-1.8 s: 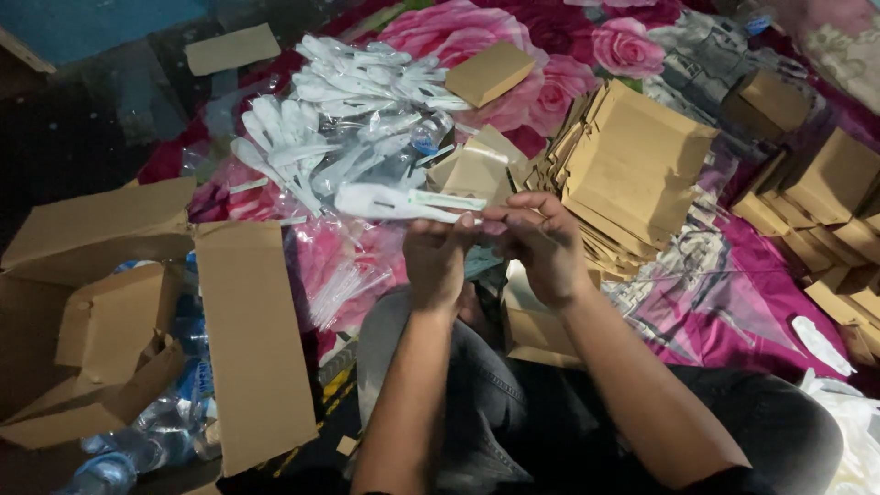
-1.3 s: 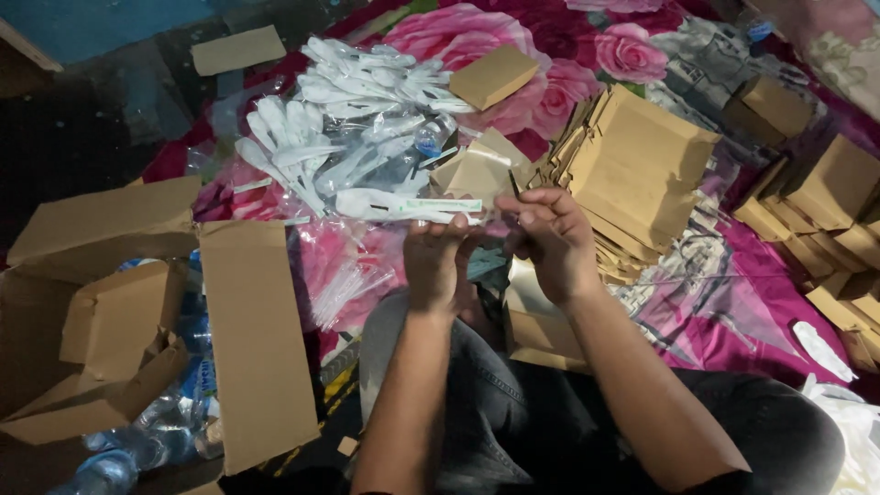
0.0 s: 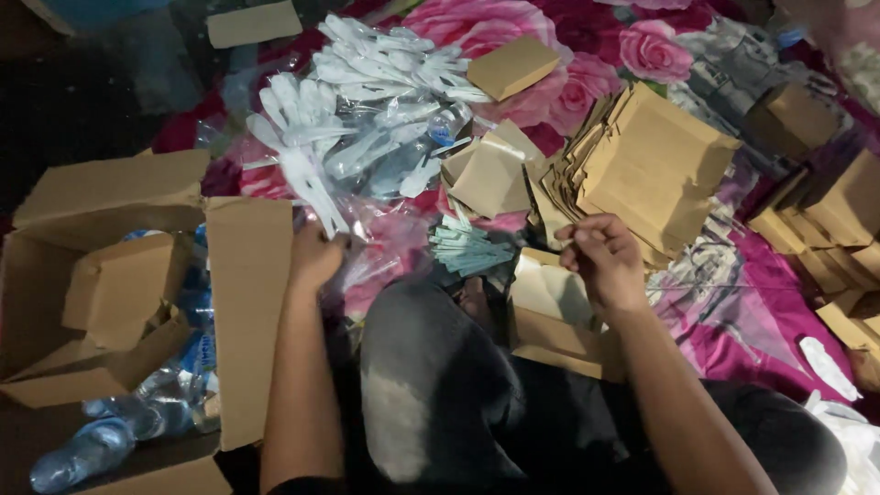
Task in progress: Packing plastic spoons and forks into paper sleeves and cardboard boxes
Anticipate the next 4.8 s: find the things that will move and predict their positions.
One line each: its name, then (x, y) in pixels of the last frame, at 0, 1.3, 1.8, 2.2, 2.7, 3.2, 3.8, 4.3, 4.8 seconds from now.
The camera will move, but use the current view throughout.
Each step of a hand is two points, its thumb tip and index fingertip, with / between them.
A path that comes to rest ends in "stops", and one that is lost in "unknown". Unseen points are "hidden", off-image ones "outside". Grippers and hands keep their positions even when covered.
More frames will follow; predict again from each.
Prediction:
white plastic cutlery set with wrapped toothpick: (314, 190) (478, 99) (567, 192) (563, 200) (460, 185) (475, 190) (480, 195) (505, 200) (546, 215)
clear plastic sleeve: hidden (501, 182) (594, 261) (590, 262) (584, 252) (584, 253) (589, 251) (586, 256) (582, 248)
left hand: (346, 234)/(343, 229) (475, 159)/(477, 174) (573, 239)/(574, 219) (576, 246)/(577, 221) (514, 211)/(506, 186) (538, 219)/(525, 193) (547, 226)/(544, 204) (569, 240)/(569, 227) (594, 261)/(588, 262)
right hand: (579, 234)/(581, 225) (618, 284)/(624, 264) (614, 287)/(618, 275) (613, 282)/(612, 279) (615, 299)/(626, 290) stops

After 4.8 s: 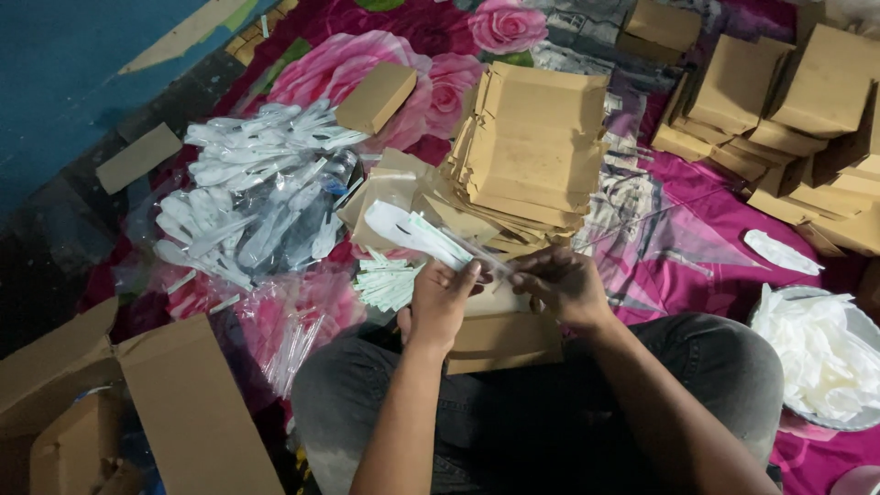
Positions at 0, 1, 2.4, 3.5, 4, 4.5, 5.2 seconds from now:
clear plastic sleeve: (470, 249) (465, 243) (442, 242) (444, 243) (447, 242) (441, 244) (449, 244)
left hand: (479, 260)/(480, 260) (478, 265)/(473, 264) (467, 261)/(463, 273) (463, 263)/(459, 263) (478, 263)/(472, 265) (464, 266)/(462, 266) (479, 269)/(476, 270)
right hand: (515, 280)/(522, 269) (512, 280)/(519, 270) (518, 281)/(512, 272) (518, 277)/(514, 262) (506, 279)/(504, 266) (512, 283)/(506, 266) (508, 272)/(512, 272)

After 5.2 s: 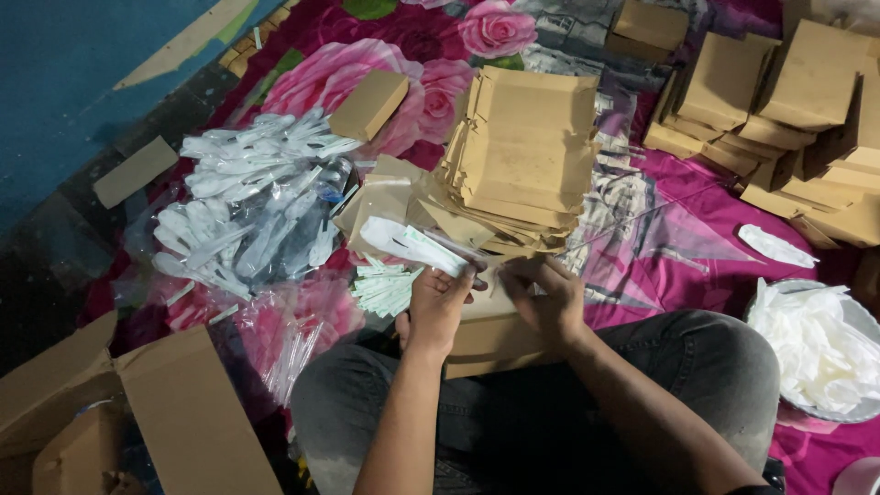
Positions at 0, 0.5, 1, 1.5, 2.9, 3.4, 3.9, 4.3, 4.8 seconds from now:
white plastic cutlery set with wrapped toothpick: (415, 245) (425, 245) (418, 248) (431, 239) (465, 250) (490, 254) (503, 256) (513, 256) (517, 272)
clear plastic sleeve: (443, 246) (442, 249) (429, 250) (436, 240) (471, 250) (497, 253) (513, 252) (518, 253) (521, 265)
left hand: (474, 270)/(471, 271) (482, 270)/(478, 277) (481, 269)/(475, 281) (477, 275)/(468, 281) (429, 244)/(418, 239) (461, 264)/(450, 252) (477, 274)/(472, 260) (494, 279)/(488, 264) (491, 291)/(506, 289)
right hand: (502, 272)/(505, 272) (502, 274)/(506, 279) (492, 299)/(486, 266) (492, 285)/(500, 257) (526, 261)/(525, 253) (545, 249)/(549, 241) (551, 246)/(555, 236) (542, 244)/(544, 230) (563, 217)/(561, 217)

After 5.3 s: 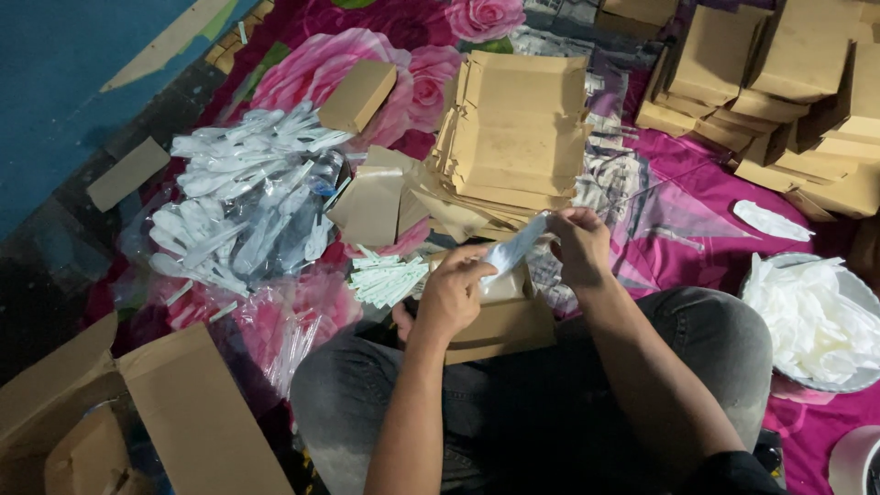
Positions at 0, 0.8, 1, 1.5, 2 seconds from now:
white plastic cutlery set with wrapped toothpick: (512, 252) (469, 271) (475, 272) (477, 281) (477, 284)
clear plastic sleeve: (516, 247) (475, 275) (479, 275) (481, 283) (481, 286)
left hand: (472, 279)/(492, 272) (435, 247)/(440, 241) (442, 250)/(450, 242) (444, 268)/(452, 261) (448, 269)/(449, 269)
right hand: (545, 219)/(556, 216) (510, 287)/(508, 272) (510, 287)/(513, 275) (510, 287)/(518, 278) (511, 290)/(515, 285)

